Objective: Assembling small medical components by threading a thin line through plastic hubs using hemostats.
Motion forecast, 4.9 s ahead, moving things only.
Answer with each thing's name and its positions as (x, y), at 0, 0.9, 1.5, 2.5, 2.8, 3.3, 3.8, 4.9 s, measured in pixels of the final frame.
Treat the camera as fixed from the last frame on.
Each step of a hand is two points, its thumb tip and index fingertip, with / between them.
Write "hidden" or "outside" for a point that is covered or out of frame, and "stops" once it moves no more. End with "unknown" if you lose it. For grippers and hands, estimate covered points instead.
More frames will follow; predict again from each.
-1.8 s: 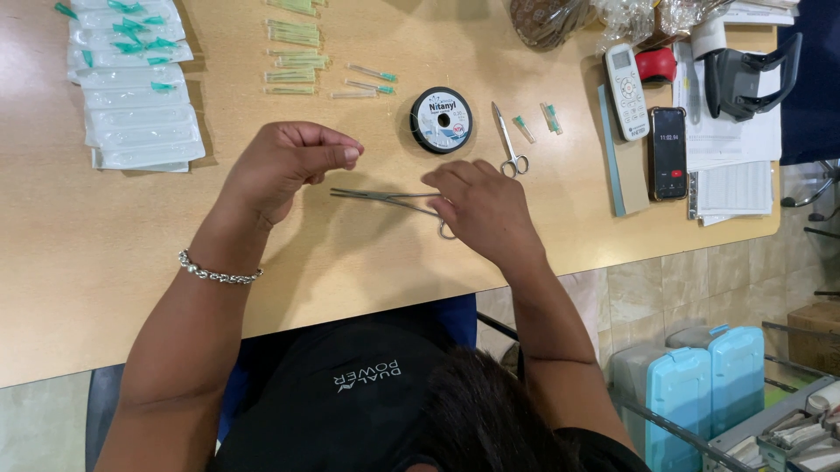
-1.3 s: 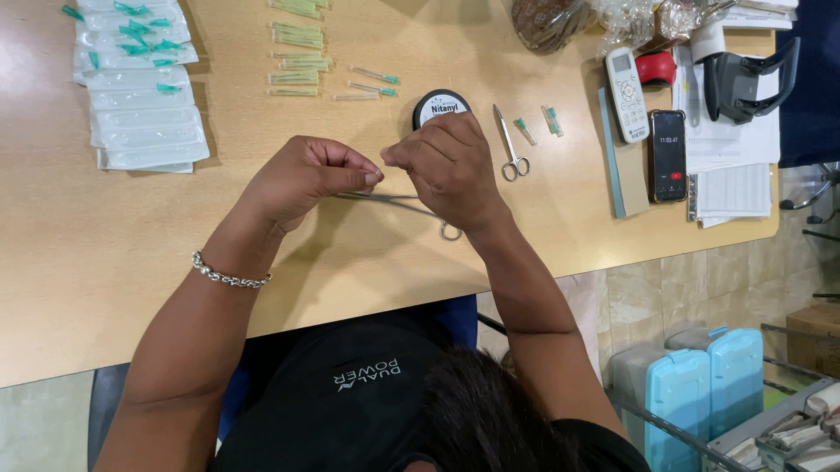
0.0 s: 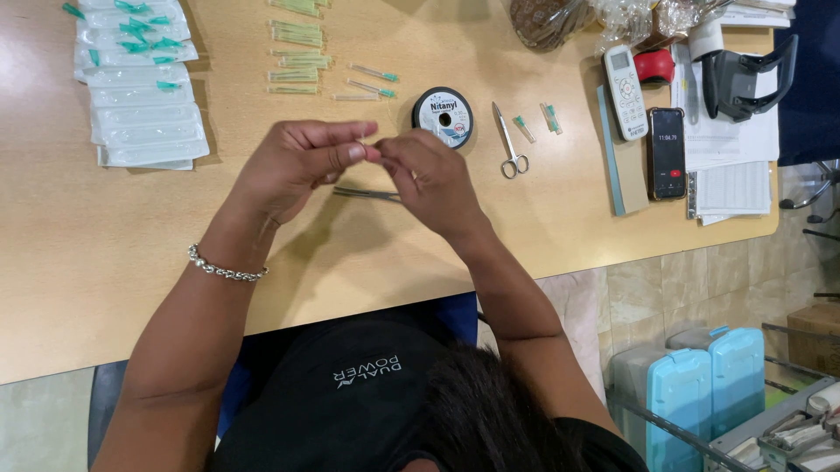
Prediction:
thin needle with green line attached: (367, 147) (380, 171) (385, 173) (390, 158) (395, 154) (397, 156) (404, 157) (390, 152)
left hand: (367, 153)/(373, 126) (379, 181)/(387, 159) (386, 187)/(393, 162) (397, 175)/(398, 146) (393, 169)/(395, 149) (391, 168)/(401, 153) (386, 158)/(400, 152) (390, 167)/(391, 146)
right hand: (378, 155)/(374, 151) (395, 140)/(386, 141) (398, 136)/(395, 133) (400, 150)/(395, 147) (394, 162)/(394, 158) (388, 170)/(390, 168) (412, 163)/(410, 162) (392, 162)/(391, 159)

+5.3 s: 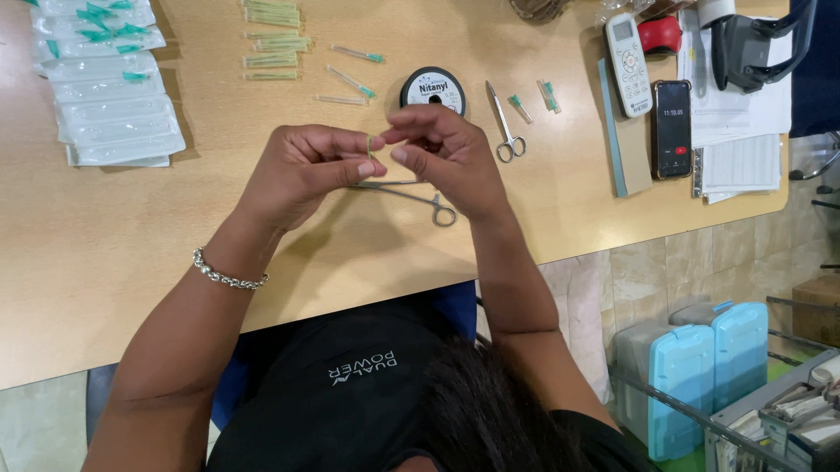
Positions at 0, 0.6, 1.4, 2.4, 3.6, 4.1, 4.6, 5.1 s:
clear plastic needle cap: (340, 98) (340, 98) (340, 98) (340, 98) (366, 109) (373, 132) stops
thin needle with green line attached: (370, 147) (373, 149) (372, 135) (384, 177) (416, 121) (391, 134) (386, 139) (379, 138)
left hand: (376, 173)/(377, 146) (376, 162)/(378, 142) (377, 141)/(370, 137) (376, 183)/(377, 148) (357, 109)/(358, 105) (364, 128)/(379, 126) (366, 138)/(380, 132) (365, 141)/(373, 134)
right hand: (390, 153)/(393, 118) (381, 154)/(402, 120) (373, 138)/(409, 124) (389, 184)/(387, 173) (426, 123)/(423, 129) (406, 132)/(407, 134) (403, 136)/(400, 142) (390, 129)/(386, 132)

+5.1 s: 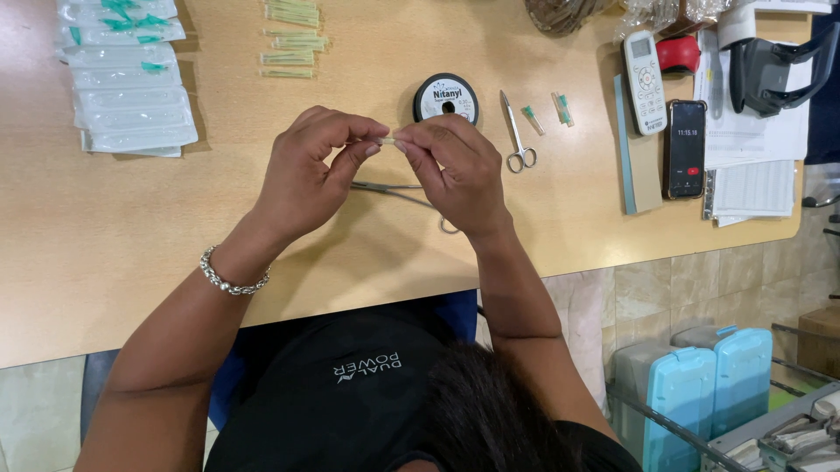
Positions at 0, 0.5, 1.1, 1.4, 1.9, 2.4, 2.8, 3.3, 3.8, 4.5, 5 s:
needle with green hub: hidden hidden hidden hidden hidden hidden hidden outside (381, 79) (383, 149) (381, 148)
clear plastic needle cap: hidden hidden hidden hidden hidden hidden hidden outside (370, 76) (355, 149) hidden
clear plastic needle cap: (386, 140) (377, 135) (378, 136) (373, 138) (373, 144) (371, 135) (328, 110) (294, 76) (284, 78) stops
thin needle with green line attached: (390, 140) (378, 133) (382, 134) (375, 136) (374, 143) (373, 134) (334, 105) (294, 76) (284, 78) stops
left hand: (375, 143)/(384, 136) (363, 133)/(372, 132) (371, 141)/(385, 140) (374, 142)/(375, 142) (373, 155)/(375, 154) (364, 136)/(379, 143) (332, 108)/(334, 106) (296, 85)/(293, 65) (300, 135)/(297, 139) (369, 168)/(363, 130) (339, 137)/(342, 139)
right hand: (402, 133)/(397, 135) (374, 141)/(377, 114) (388, 137)/(387, 120) (379, 149)/(376, 124) (377, 148)/(375, 137) (381, 136)/(383, 123) (390, 74)/(383, 63) outside (394, 75)/(394, 76) (387, 131)/(378, 115) (484, 112)/(486, 85)

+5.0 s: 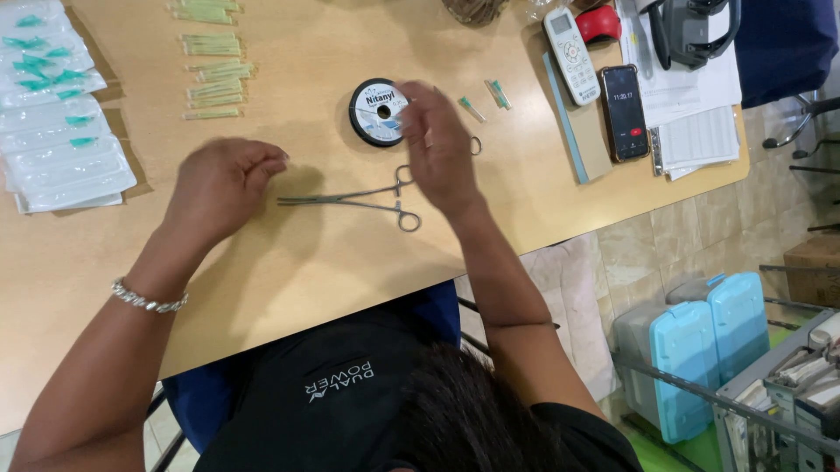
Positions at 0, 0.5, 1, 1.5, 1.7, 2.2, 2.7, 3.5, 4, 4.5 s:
black Nitanyl line spool: (381, 111) (381, 111) (381, 111) (359, 110) (354, 115) (352, 131) (347, 133) (371, 176) (432, 172) (414, 143)
left hand: (277, 162)/(283, 163) (250, 143)/(252, 131) (266, 146)/(262, 131) (335, 156)/(334, 120) (322, 149)/(332, 144) (312, 152)/(310, 117) (294, 137)/(306, 134) (162, 71)/(178, 76) unknown
right hand: (406, 114)/(402, 89) (334, 169)/(319, 169) (371, 145)/(383, 67) (345, 150)/(387, 72) (340, 158)/(380, 79) (340, 164)/(367, 100) (355, 152)/(377, 93) (370, 184)/(372, 125) (410, 165)/(404, 142) (392, 111)/(389, 118)

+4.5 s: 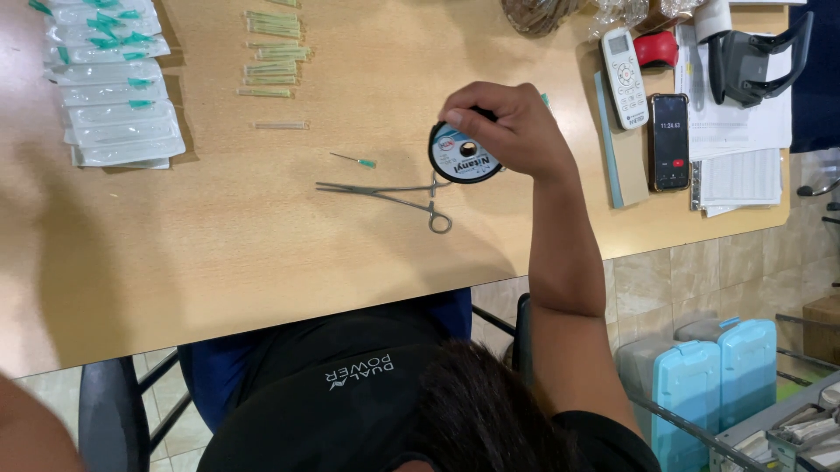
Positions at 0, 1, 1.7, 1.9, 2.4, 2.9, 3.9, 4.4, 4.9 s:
black Nitanyl line spool: (466, 148) (429, 102) stops
small steel scissors: (503, 144) (503, 144) (503, 144) (503, 144) (517, 127) (419, 108) (498, 126) (492, 135) (492, 135)
left hand: (168, 88)/outside (397, 82)/(400, 83) (398, 85)/(397, 92) (397, 78)/(386, 82) (370, 66)/(371, 75) (378, 63)/(379, 72) (411, 75)/(411, 86) (449, 124)/(452, 124) (449, 147)/(448, 143)
right hand: (450, 113)/(445, 120) (418, 60)/(429, 64) (472, 67)/(477, 46) (514, 152)/(521, 140) (517, 160)/(519, 153) (412, 96)/(408, 136) (512, 164)/(507, 146) (493, 149)/(491, 131) (455, 141)/(452, 138)

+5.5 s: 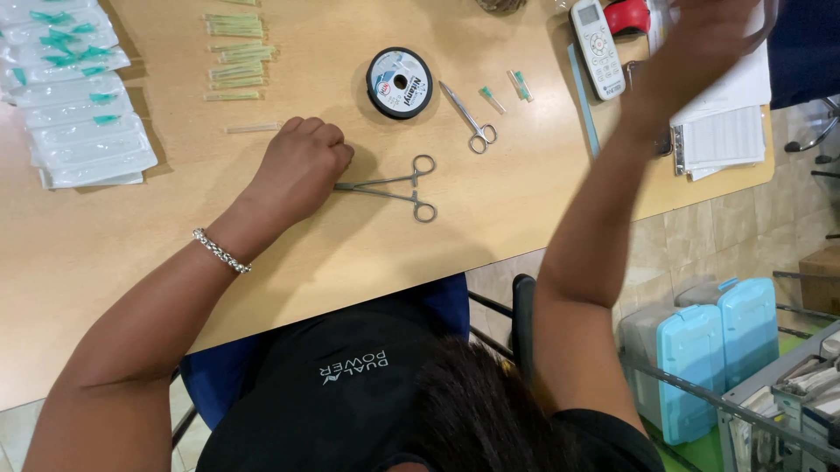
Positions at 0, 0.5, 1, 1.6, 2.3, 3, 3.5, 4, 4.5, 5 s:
needle with green hub: hidden (313, 67) (308, 75) (312, 79) (316, 83) (325, 85) (333, 90) (376, 133) (377, 131) (367, 120)
left hand: (323, 161)/(331, 164) (326, 82)/(319, 50) (319, 84)/(307, 53) (324, 91)/(312, 60) (325, 92)/(314, 63) (334, 96)/(304, 43) (342, 100)/(303, 41) (377, 139)/(363, 94) (376, 139)/(374, 120) (369, 132)/(366, 105)
right hand: outside/(701, 3) (383, 114)/(386, 101) (384, 140)/(383, 145) (383, 137)/(378, 148) (347, 146)/(383, 126) (353, 146)/(396, 125) (364, 149)/(404, 131) (402, 83)/(403, 88) (387, 87)/(386, 92) (612, 1)/outside

